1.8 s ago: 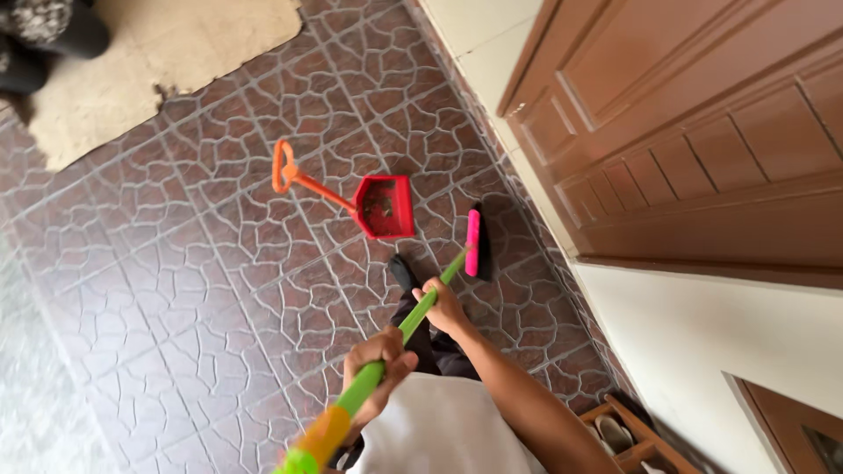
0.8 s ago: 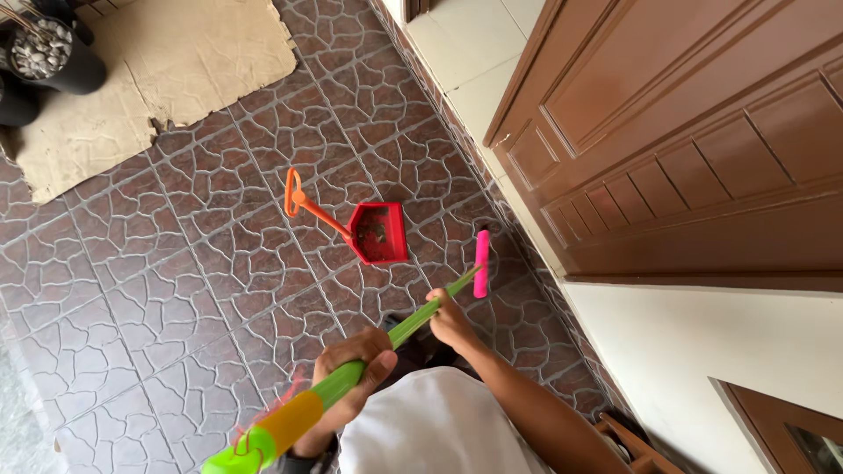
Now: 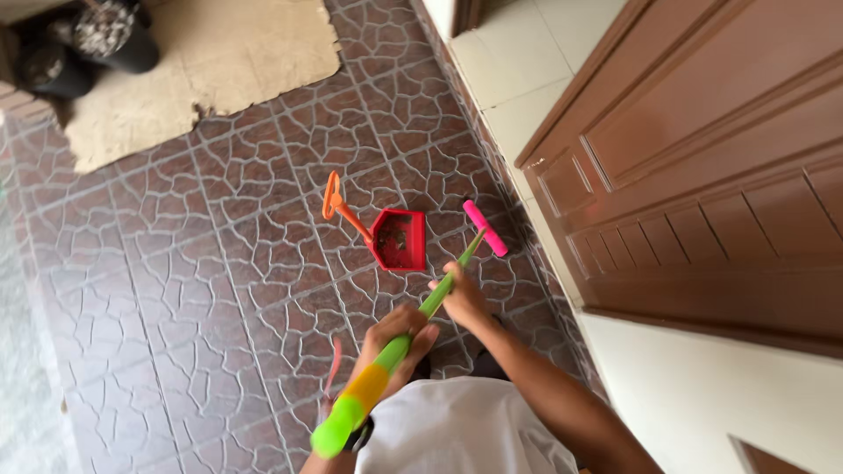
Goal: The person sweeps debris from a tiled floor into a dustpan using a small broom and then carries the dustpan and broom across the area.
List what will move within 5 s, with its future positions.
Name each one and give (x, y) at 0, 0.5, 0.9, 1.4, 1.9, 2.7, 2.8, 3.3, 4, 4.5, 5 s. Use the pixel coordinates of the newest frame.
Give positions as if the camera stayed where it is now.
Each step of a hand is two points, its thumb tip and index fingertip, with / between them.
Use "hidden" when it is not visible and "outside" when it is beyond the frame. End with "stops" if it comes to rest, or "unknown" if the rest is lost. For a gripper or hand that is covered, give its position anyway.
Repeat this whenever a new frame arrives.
green-handled broom with pink head: (432, 303) (437, 308) (469, 280) (462, 279) (447, 308) (443, 318) (452, 325) (455, 344) (482, 350) (425, 338) (442, 325)
left hand: (430, 327)/(421, 333) (450, 334)/(438, 345) (485, 307)/(478, 312) (484, 314)/(472, 321) (446, 330)/(443, 340) (448, 340)/(451, 340) (462, 360)/(462, 366) (459, 377)/(448, 382) (480, 388)/(469, 382) (457, 425)/(436, 429) (445, 353)/(435, 361)
right hand: (432, 284)/(448, 272) (426, 295)/(440, 294) (456, 267)/(464, 254) (447, 267)/(455, 260) (443, 303)/(453, 300) (434, 310)/(451, 309) (440, 316)/(456, 312) (447, 330)/(465, 330) (484, 332)/(496, 333) (411, 319)/(425, 316) (434, 315)/(447, 312)

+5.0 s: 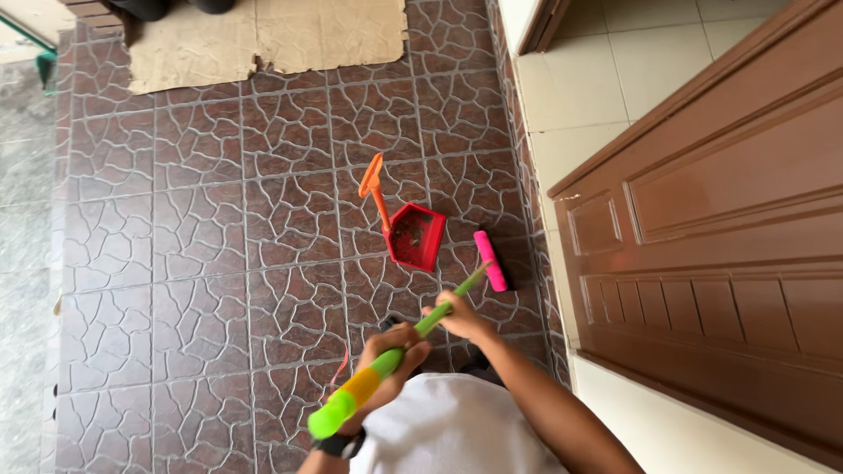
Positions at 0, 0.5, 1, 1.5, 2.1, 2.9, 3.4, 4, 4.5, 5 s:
green-handled broom with pink head: (429, 320) (497, 317) (532, 320) (509, 311) (487, 309) (412, 350) (447, 370) (405, 324) (377, 315) (441, 305)
red dustpan with orange handle: (403, 233) (403, 233) (382, 187) (338, 201) (345, 220) stops
left hand: (426, 347)/(414, 352) (370, 174)/(371, 151) (321, 138)/(327, 140) (272, 155)/(278, 154) (344, 246)/(358, 224) (407, 394)/(393, 387) (441, 401)/(427, 399) (382, 348)/(375, 352) (364, 350)/(349, 352) (425, 326)/(425, 326)
right hand: (424, 309)/(437, 309) (477, 293)/(484, 298) (501, 285)/(504, 296) (479, 284)/(485, 290) (477, 294)/(481, 303) (420, 329)/(435, 338) (444, 354)/(454, 358) (419, 310)/(428, 309) (378, 300)/(389, 303) (447, 292)/(467, 272)

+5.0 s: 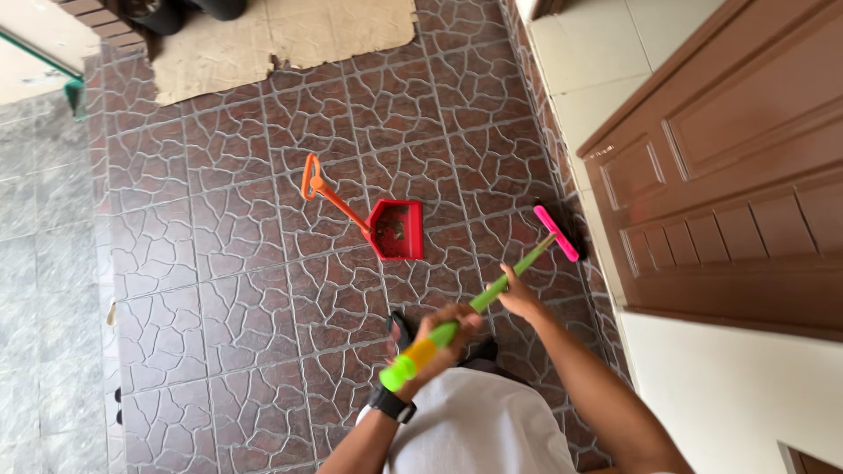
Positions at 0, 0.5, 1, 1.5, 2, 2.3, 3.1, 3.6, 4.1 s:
green-handled broom with pink head: (485, 299) (399, 324) (424, 300) (406, 334) (369, 333) (355, 331) (370, 325) (492, 385) (449, 356)
left hand: (477, 321)/(476, 321) (403, 367)/(388, 373) (419, 330)/(413, 338) (391, 377)/(383, 376) (357, 380)/(345, 385) (345, 418)/(319, 422) (357, 414)/(328, 415) (479, 403)/(477, 401) (439, 395)/(423, 396)
right hand: (485, 286)/(501, 263) (396, 311)/(404, 306) (422, 285)/(430, 272) (415, 312)/(425, 305) (376, 310)/(387, 311) (354, 305)/(367, 304) (366, 306)/(381, 305) (496, 381)/(507, 374) (456, 340)/(468, 343)

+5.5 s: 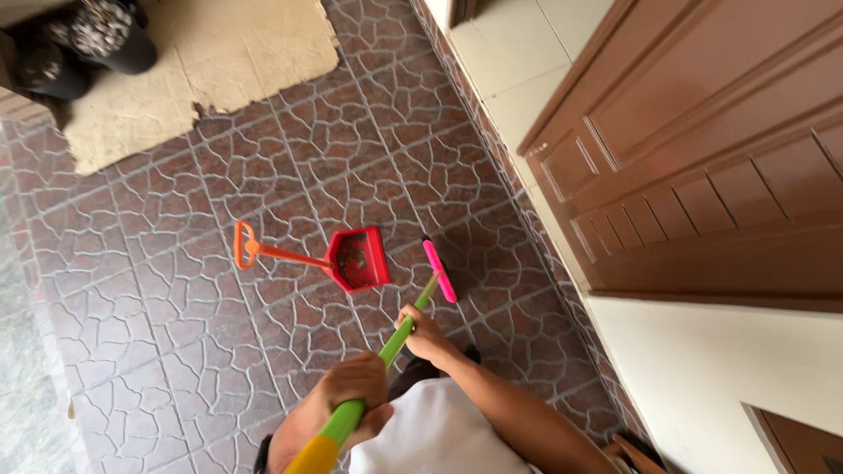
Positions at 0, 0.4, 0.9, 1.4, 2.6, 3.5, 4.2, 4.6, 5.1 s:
green-handled broom with pink head: (395, 342) (456, 309) (440, 284) (445, 269) (457, 220) (398, 277) (381, 297) (440, 308) (393, 325)
left hand: (390, 406)/(366, 408) (447, 348)/(435, 349) (446, 328)/(425, 332) (474, 302)/(453, 308) (478, 247)/(471, 248) (413, 300)/(403, 310) (379, 309)/(369, 322) (429, 330)/(419, 334) (402, 380)/(383, 380)
right hand: (398, 324)/(402, 323) (465, 290)/(472, 274) (449, 275)/(447, 265) (434, 271)/(443, 268) (449, 211)/(453, 193) (395, 280)/(398, 269) (394, 297)/(395, 289) (443, 296)/(457, 288) (385, 313)/(397, 308)

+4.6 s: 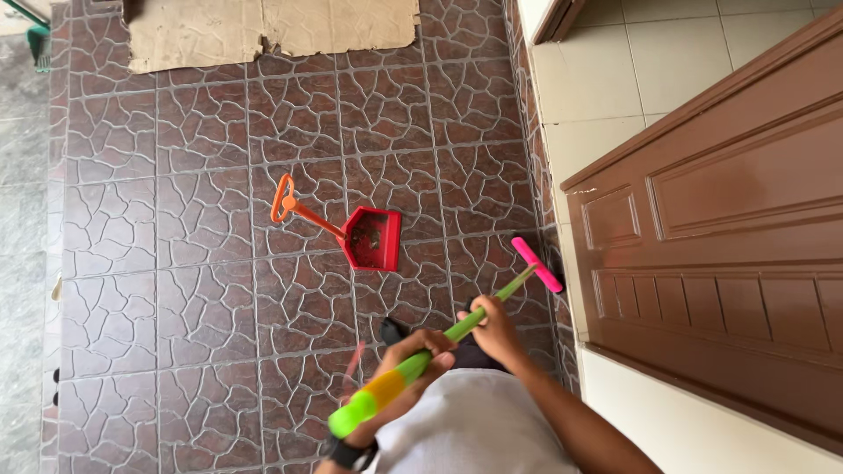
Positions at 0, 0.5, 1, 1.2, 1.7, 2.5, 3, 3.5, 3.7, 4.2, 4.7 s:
green-handled broom with pink head: (460, 330) (407, 331) (437, 355) (465, 365) (405, 339) (458, 364) (448, 352) (512, 365) (495, 354) (471, 362) (476, 372)
red dustpan with orange handle: (358, 237) (358, 237) (358, 237) (358, 237) (358, 237) (358, 237) (358, 237) (358, 237) (358, 237) (379, 201) (375, 206)
left hand: (452, 359)/(441, 359) (412, 403)/(394, 397) (419, 403)/(419, 395) (452, 398)/(439, 383) (432, 435)/(411, 436) (466, 411)/(453, 410) (464, 427)/(445, 430) (522, 379)/(515, 365) (427, 295)/(425, 275) (316, 163)/(293, 154) (312, 154)/(292, 146)
right hand: (460, 315)/(476, 311) (395, 310)/(408, 308) (440, 331)/(450, 330) (462, 346)/(475, 349) (383, 308)/(395, 305) (450, 342)/(457, 336) (433, 327)/(445, 325) (503, 368)/(512, 368) (501, 362)/(510, 365) (481, 362)/(491, 361) (485, 377)/(489, 370)

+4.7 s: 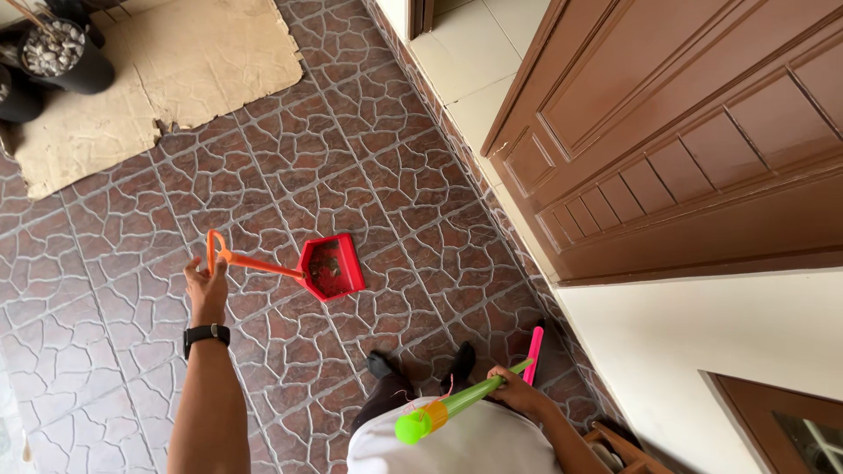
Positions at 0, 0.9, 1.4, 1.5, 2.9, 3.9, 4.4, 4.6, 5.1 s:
green-handled broom with pink head: (474, 392) (476, 389) (523, 388) (529, 394) outside outside outside outside outside
red dustpan with orange handle: (316, 269) (353, 376) (365, 396) (366, 401) (432, 472) stops
left hand: (222, 256)/(199, 255) (241, 416)/(251, 404) (288, 426)/(288, 412) (294, 427)/(292, 414) outside outside outside outside outside
right hand: (484, 393)/(486, 384) (490, 397)/(494, 391) (515, 389)/(522, 389) (519, 392)/(525, 394) (516, 448)/(525, 441) (513, 455)/(516, 449) outside (512, 450)/(512, 445) outside

